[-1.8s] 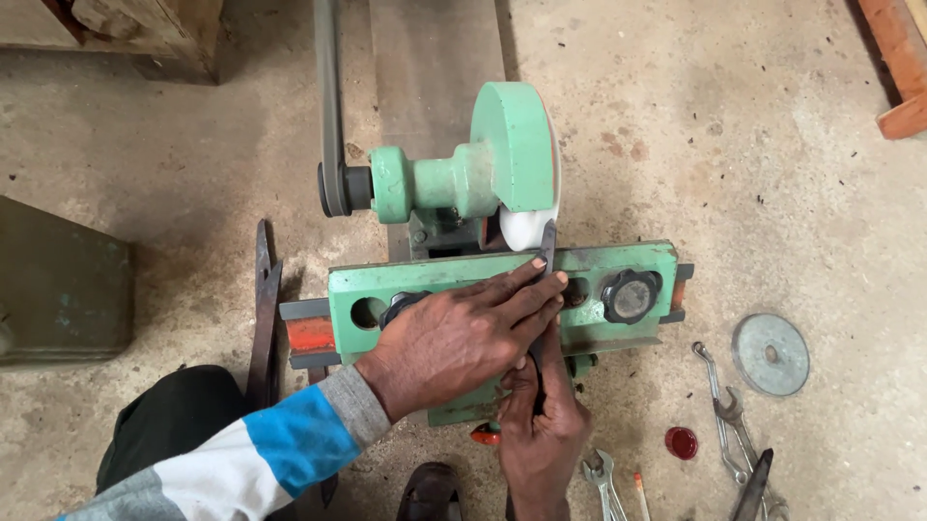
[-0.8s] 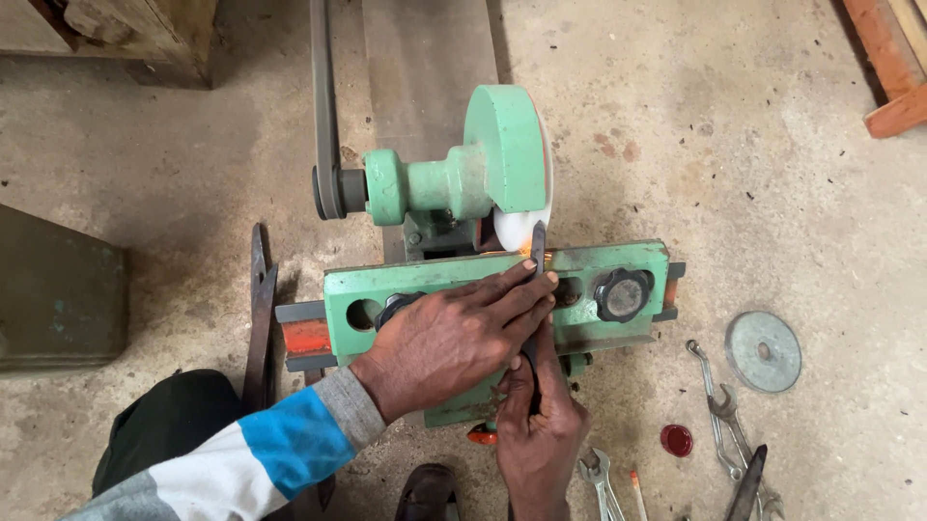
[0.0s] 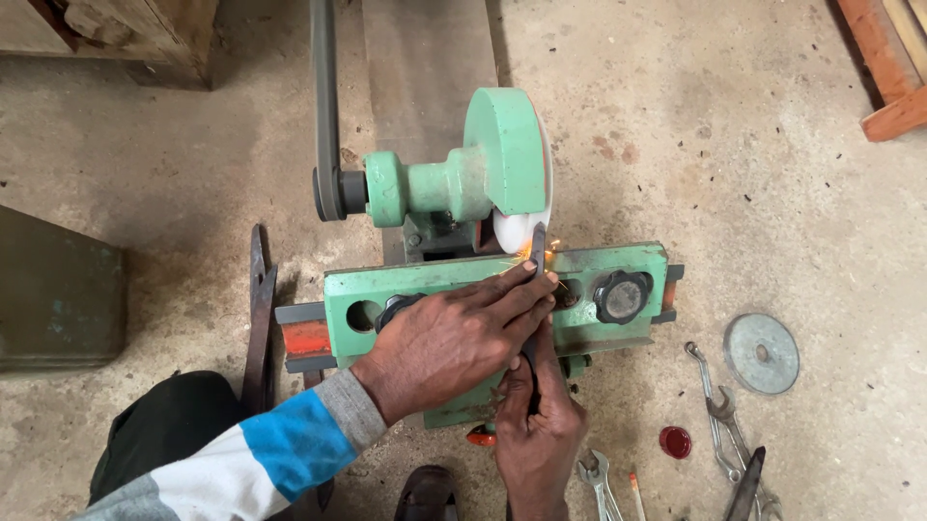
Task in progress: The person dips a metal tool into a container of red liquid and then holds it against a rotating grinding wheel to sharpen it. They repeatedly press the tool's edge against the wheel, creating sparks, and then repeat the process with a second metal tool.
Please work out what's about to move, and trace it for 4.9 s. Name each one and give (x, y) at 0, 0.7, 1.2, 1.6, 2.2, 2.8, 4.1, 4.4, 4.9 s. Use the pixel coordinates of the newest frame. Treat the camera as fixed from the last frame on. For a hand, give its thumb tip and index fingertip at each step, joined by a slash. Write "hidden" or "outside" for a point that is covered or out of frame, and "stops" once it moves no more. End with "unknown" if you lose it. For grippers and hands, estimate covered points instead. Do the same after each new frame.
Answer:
narrow dark steel tool with rounded tip: (530, 360) (533, 358) (528, 359) (525, 360) (533, 358) (528, 361) (542, 460) (539, 462) (532, 475)
left hand: (504, 342)/(540, 298) (504, 342)/(542, 298) (500, 342)/(539, 298) (497, 342)/(534, 298) (505, 338)/(544, 296) (501, 340)/(537, 298) (561, 422)/(557, 396) (558, 431)/(550, 410) (561, 440)/(548, 423)
right hand: (518, 364)/(540, 319) (521, 363)/(543, 319) (518, 363)/(539, 319) (514, 362)/(535, 320) (520, 363)/(542, 319) (515, 364)/(538, 320) (544, 469)/(522, 464) (545, 469)/(519, 455) (552, 460)/(516, 441)

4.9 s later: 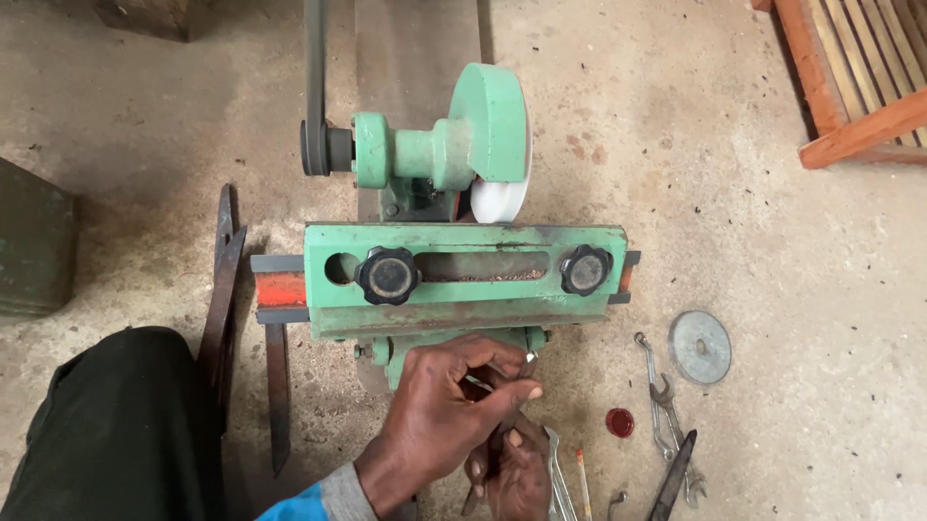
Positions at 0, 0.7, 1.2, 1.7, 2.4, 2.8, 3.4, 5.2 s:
narrow dark steel tool with rounded tip: (498, 431) (510, 441) (674, 519) (677, 514) (653, 482) (657, 446) (651, 420) hidden
left hand: (529, 388)/(517, 375) (527, 361)/(513, 388) (483, 402)/(493, 403) (477, 410)/(486, 409) (484, 420)/(490, 418) (467, 423)/(473, 418) (463, 423)/(469, 416) (247, 339)/(213, 329)
right hand: (517, 424)/(483, 408) (527, 446)/(482, 415) (654, 482)/(667, 461) (651, 467)/(660, 445) (642, 474)/(668, 463) (659, 427)/(674, 425) (653, 401)/(673, 398) (575, 401)/(577, 402)

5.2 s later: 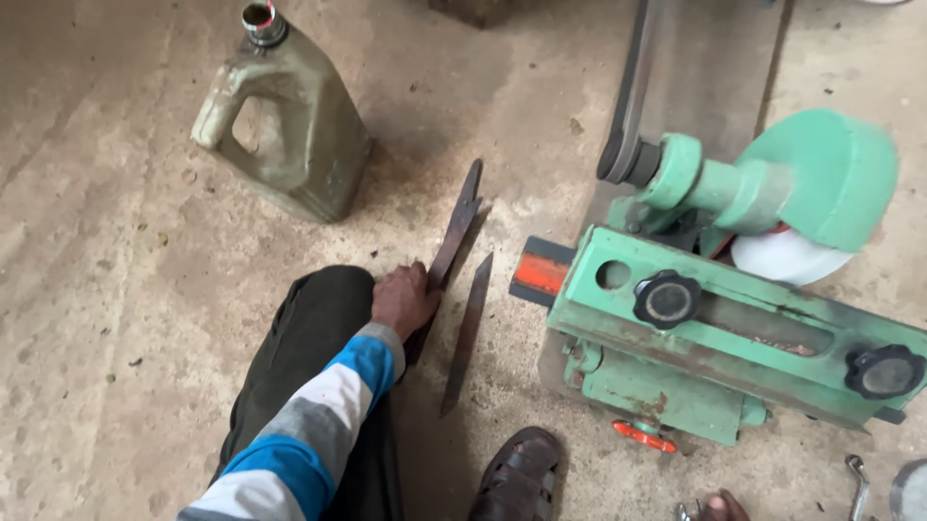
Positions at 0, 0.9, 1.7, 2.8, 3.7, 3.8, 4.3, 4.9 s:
flat steel blade with angled point: (468, 333) (466, 316) (815, 420) (804, 402) (861, 465) (888, 460) outside outside
long rusty flat steel bar: (439, 271) (433, 294) stops
left hand: (441, 295)/(418, 275) (471, 322)/(459, 319) (761, 459)/(843, 447) (794, 427)/(857, 398) (787, 453)/(865, 441) (811, 465)/(899, 449) (824, 449)/(916, 414) (868, 446)/outside
right hand: (723, 499)/(722, 500) (553, 432)/(558, 421) (773, 471)/(806, 444) (754, 453)/(782, 419) (839, 511)/(885, 487) (861, 506)/(912, 480) outside outside

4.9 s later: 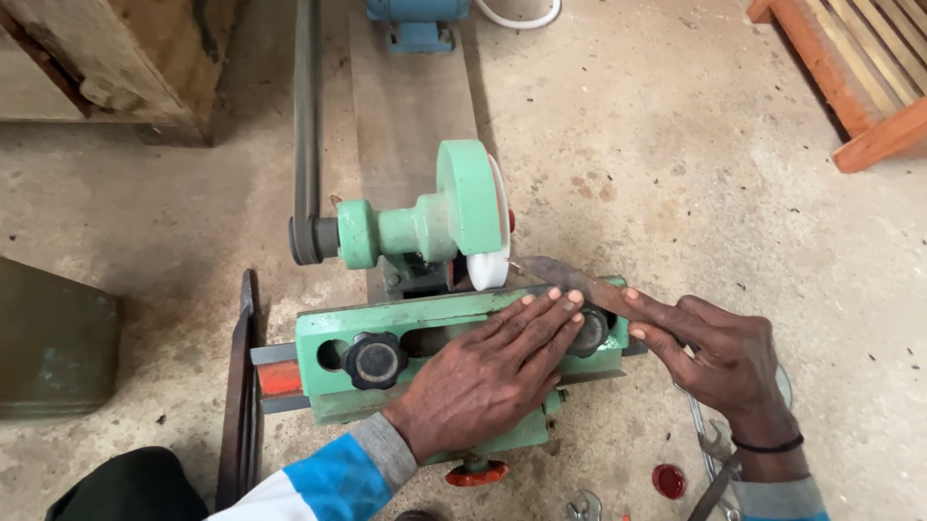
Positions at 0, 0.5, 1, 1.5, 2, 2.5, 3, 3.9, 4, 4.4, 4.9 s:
flat steel blade with angled point: (605, 297) (597, 308) (584, 304) (580, 301) (583, 300) (580, 300) (581, 300) (567, 303) (565, 303) stops
left hand: (552, 386)/(578, 318) (542, 389)/(573, 325) (516, 382)/(550, 312) (515, 378)/(543, 310) unknown
right hand: (635, 333)/(632, 286) (623, 341)/(619, 304) (615, 338)/(611, 302) (615, 336)/(609, 299) (616, 334)/(608, 294) (618, 331)/(609, 291) (617, 331)/(607, 289) (608, 330)/(592, 292) stops

